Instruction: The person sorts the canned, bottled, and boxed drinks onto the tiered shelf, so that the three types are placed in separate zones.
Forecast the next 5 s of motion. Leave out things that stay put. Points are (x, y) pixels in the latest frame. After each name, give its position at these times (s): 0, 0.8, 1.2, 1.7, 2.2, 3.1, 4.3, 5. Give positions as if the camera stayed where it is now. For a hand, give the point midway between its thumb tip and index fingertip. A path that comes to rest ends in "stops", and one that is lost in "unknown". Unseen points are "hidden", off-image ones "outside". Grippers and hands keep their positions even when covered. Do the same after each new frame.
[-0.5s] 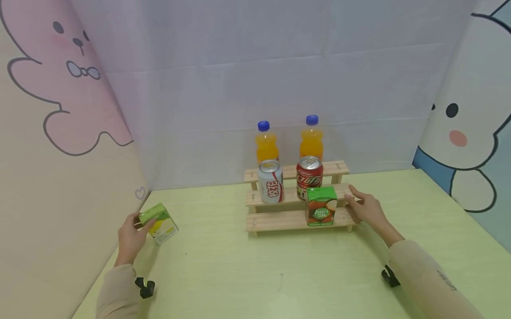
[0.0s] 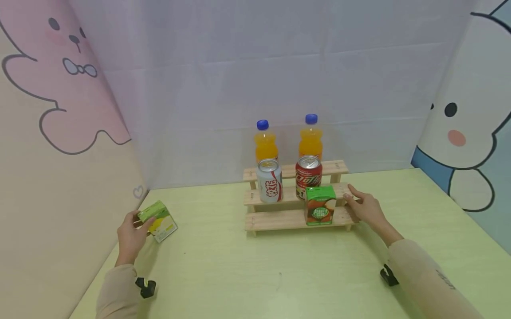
green and yellow drink carton: (158, 222) (162, 215) (167, 210) (172, 206) (180, 203) (196, 204) (215, 208) (228, 211)
left hand: (145, 214) (150, 209) (155, 206) (160, 202) (167, 199) (184, 201) (204, 205) (219, 208)

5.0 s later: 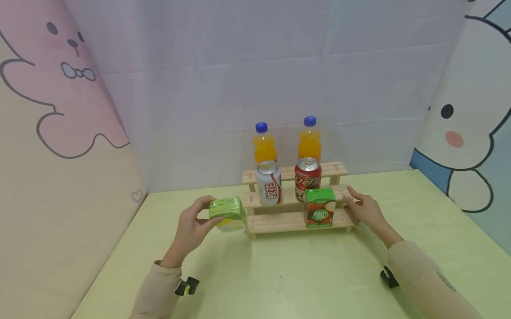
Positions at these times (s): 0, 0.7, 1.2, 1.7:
green and yellow drink carton: (228, 214) (243, 215) (254, 214) (263, 213)
left hand: (219, 211) (235, 209) (245, 208) (256, 207)

